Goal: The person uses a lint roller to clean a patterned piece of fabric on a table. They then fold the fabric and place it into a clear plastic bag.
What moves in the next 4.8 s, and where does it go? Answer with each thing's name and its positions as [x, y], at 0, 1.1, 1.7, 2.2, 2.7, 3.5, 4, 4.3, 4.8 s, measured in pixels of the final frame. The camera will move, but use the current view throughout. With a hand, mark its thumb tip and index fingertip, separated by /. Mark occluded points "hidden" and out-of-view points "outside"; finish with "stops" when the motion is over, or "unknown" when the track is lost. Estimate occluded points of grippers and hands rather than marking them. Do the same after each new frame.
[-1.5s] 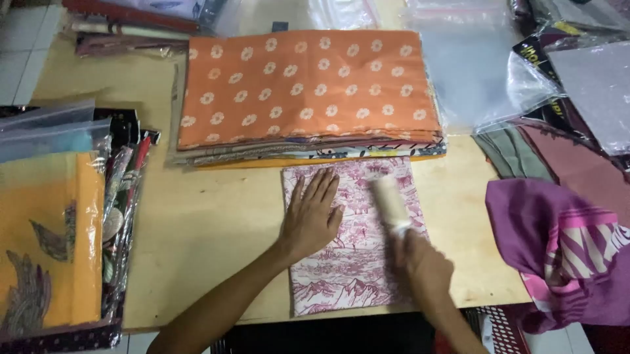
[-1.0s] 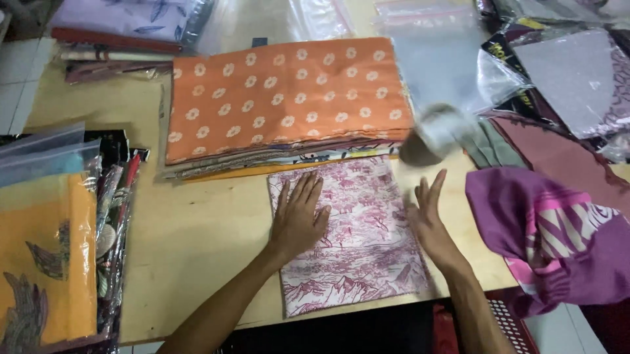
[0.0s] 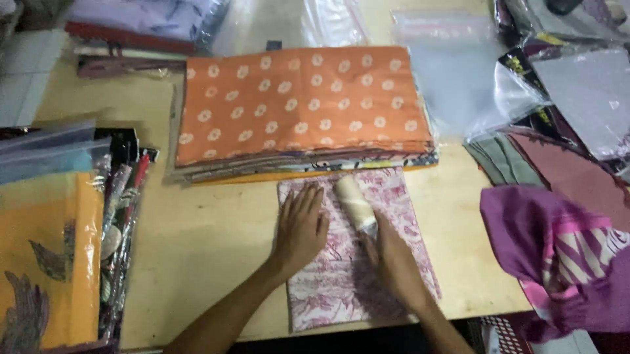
lint roller with white handle: [359, 211] [355, 209] [372, 204] [341, 209] [332, 227] [311, 210] [308, 286] [305, 318] [316, 228]
left hand: [327, 215]/[322, 189] [321, 213]/[312, 182] [314, 211]/[302, 181] [311, 214]/[298, 182] [303, 201]/[307, 178] [288, 184]/[285, 177] [290, 184]/[285, 181] [289, 184]/[285, 183] [290, 189]/[286, 181]
right hand: [362, 237]/[370, 209] [359, 233]/[376, 248] [375, 229]/[390, 238] [343, 238]/[358, 249] [340, 260]/[357, 263] [337, 225]/[336, 208] [349, 303]/[334, 278] [339, 326]/[328, 305] [341, 243]/[338, 224]

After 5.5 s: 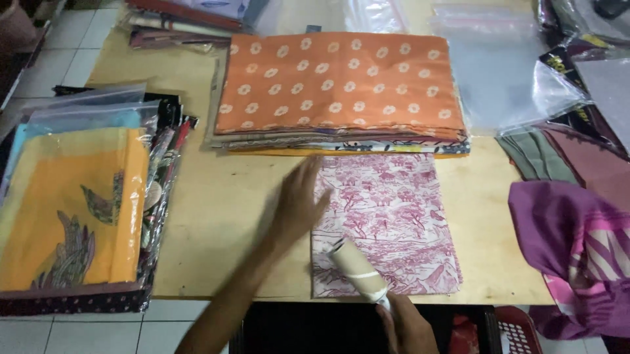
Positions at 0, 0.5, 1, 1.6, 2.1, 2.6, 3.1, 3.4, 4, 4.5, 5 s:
lint roller with white handle: [362, 275] [366, 272] [469, 256] [414, 258] [457, 245] [422, 233] [425, 178] [430, 158] [427, 235] [422, 170] [397, 173]
left hand: [330, 189]/[321, 158] [368, 262]/[344, 215] [372, 261]/[359, 217] [366, 246]/[358, 209] [391, 259]/[381, 223] [441, 304]/[461, 277] [447, 303]/[464, 274] [445, 306]/[467, 276] [441, 304]/[465, 280] [443, 308]/[468, 281] [369, 194]/[370, 176]
right hand: [381, 310]/[379, 293] [368, 306]/[385, 311] [464, 285]/[481, 299] [421, 290]/[438, 300] [462, 274]/[480, 290] [447, 252]/[443, 234] [454, 192]/[449, 184] [453, 170]/[451, 163] [450, 255]/[447, 236] [447, 183]/[447, 176] [401, 202]/[409, 205]

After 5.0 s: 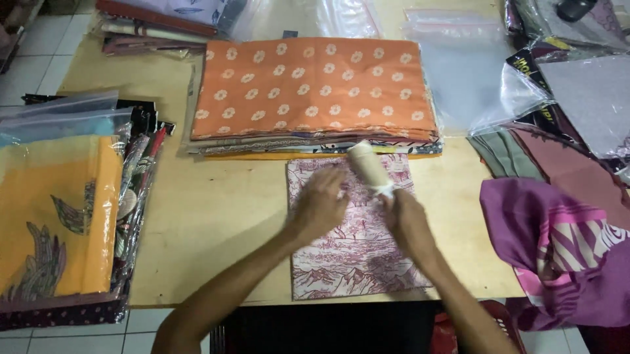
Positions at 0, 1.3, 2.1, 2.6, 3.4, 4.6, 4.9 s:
lint roller with white handle: [374, 174] [356, 178] [408, 177] [347, 188] [313, 198] [309, 271] [338, 267]
left hand: [346, 196]/[347, 178] [324, 188]/[324, 165] [325, 188]/[321, 161] [319, 186]/[319, 162] [286, 159]/[286, 156] [289, 160]/[290, 156] [321, 219]/[317, 198]
right hand: [378, 203]/[387, 205] [357, 214]/[367, 223] [405, 204]/[417, 219] [352, 223]/[363, 228] [341, 221]/[344, 212] [331, 296]/[338, 290] [350, 300]/[353, 299]

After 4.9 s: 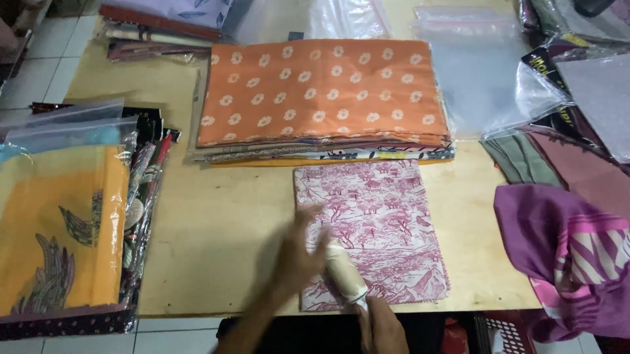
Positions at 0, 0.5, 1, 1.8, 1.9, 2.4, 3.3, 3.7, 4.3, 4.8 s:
lint roller with white handle: [346, 278] [353, 275] [447, 264] [451, 263] [470, 252] [509, 240] stops
pink and white patterned fabric: [367, 233] [367, 233] [367, 233] [367, 233] [367, 233] [367, 234] [364, 234] [373, 277] [359, 225] [352, 233]
left hand: [329, 230]/[324, 208] [359, 280]/[330, 229] [365, 274]/[353, 234] [366, 263]/[359, 226] [362, 263]/[349, 229] [319, 267]/[293, 238] [326, 285]/[334, 267] [309, 301]/[312, 257] [300, 269]/[310, 251] [296, 285]/[299, 273]
right hand: [359, 309]/[362, 308] [354, 311]/[372, 316] [441, 294]/[458, 309] [447, 294]/[465, 306] [467, 280]/[482, 299] [444, 259]/[461, 240] [436, 292]/[420, 260] [505, 345]/[466, 282] [445, 289]/[422, 260] [423, 313]/[400, 273]

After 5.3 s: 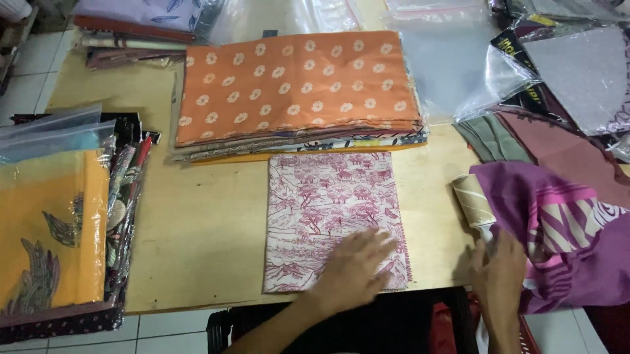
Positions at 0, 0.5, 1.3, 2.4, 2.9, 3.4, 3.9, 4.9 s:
lint roller with white handle: [477, 213] [439, 213] [401, 165] [340, 179] [373, 169] [348, 169] [319, 174] [301, 189]
left hand: [391, 271]/[397, 241] [408, 282]/[411, 244] [404, 287]/[416, 257] [307, 184]/[308, 157] [302, 182]/[301, 160] [298, 182]/[294, 156] [284, 170]/[287, 151] [288, 179]/[290, 155]
right hand: [481, 243]/[497, 228] [444, 237]/[450, 251] [415, 180]/[411, 177] [338, 209]/[349, 218] [370, 194]/[381, 209] [349, 196]/[361, 206] [316, 206]/[327, 215] [308, 216]/[313, 223]

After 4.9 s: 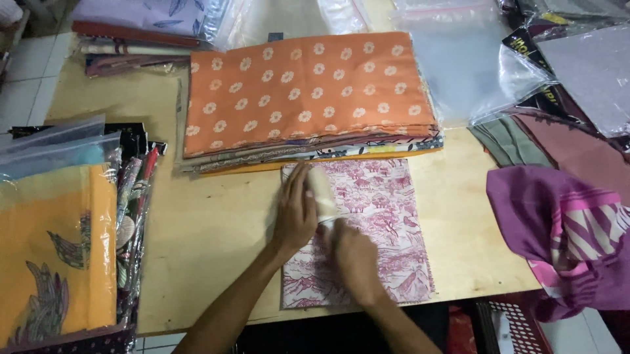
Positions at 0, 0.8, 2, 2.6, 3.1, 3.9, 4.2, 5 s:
lint roller with white handle: [324, 202] [418, 192] [337, 249] [400, 234] [394, 265] [409, 257] [454, 230] [488, 223]
left hand: [308, 190]/[308, 165] [328, 202]/[322, 175] [323, 251]/[308, 216] [327, 257]/[321, 225] [323, 267]/[313, 230] [325, 268]/[314, 232] [307, 268]/[288, 238] [323, 300]/[322, 273]
right hand: [328, 228]/[332, 234] [412, 214]/[421, 229] [341, 282]/[354, 283] [395, 264]/[408, 273] [393, 297]/[409, 307] [408, 287]/[424, 299] [451, 256]/[468, 273] [391, 273]/[382, 252]

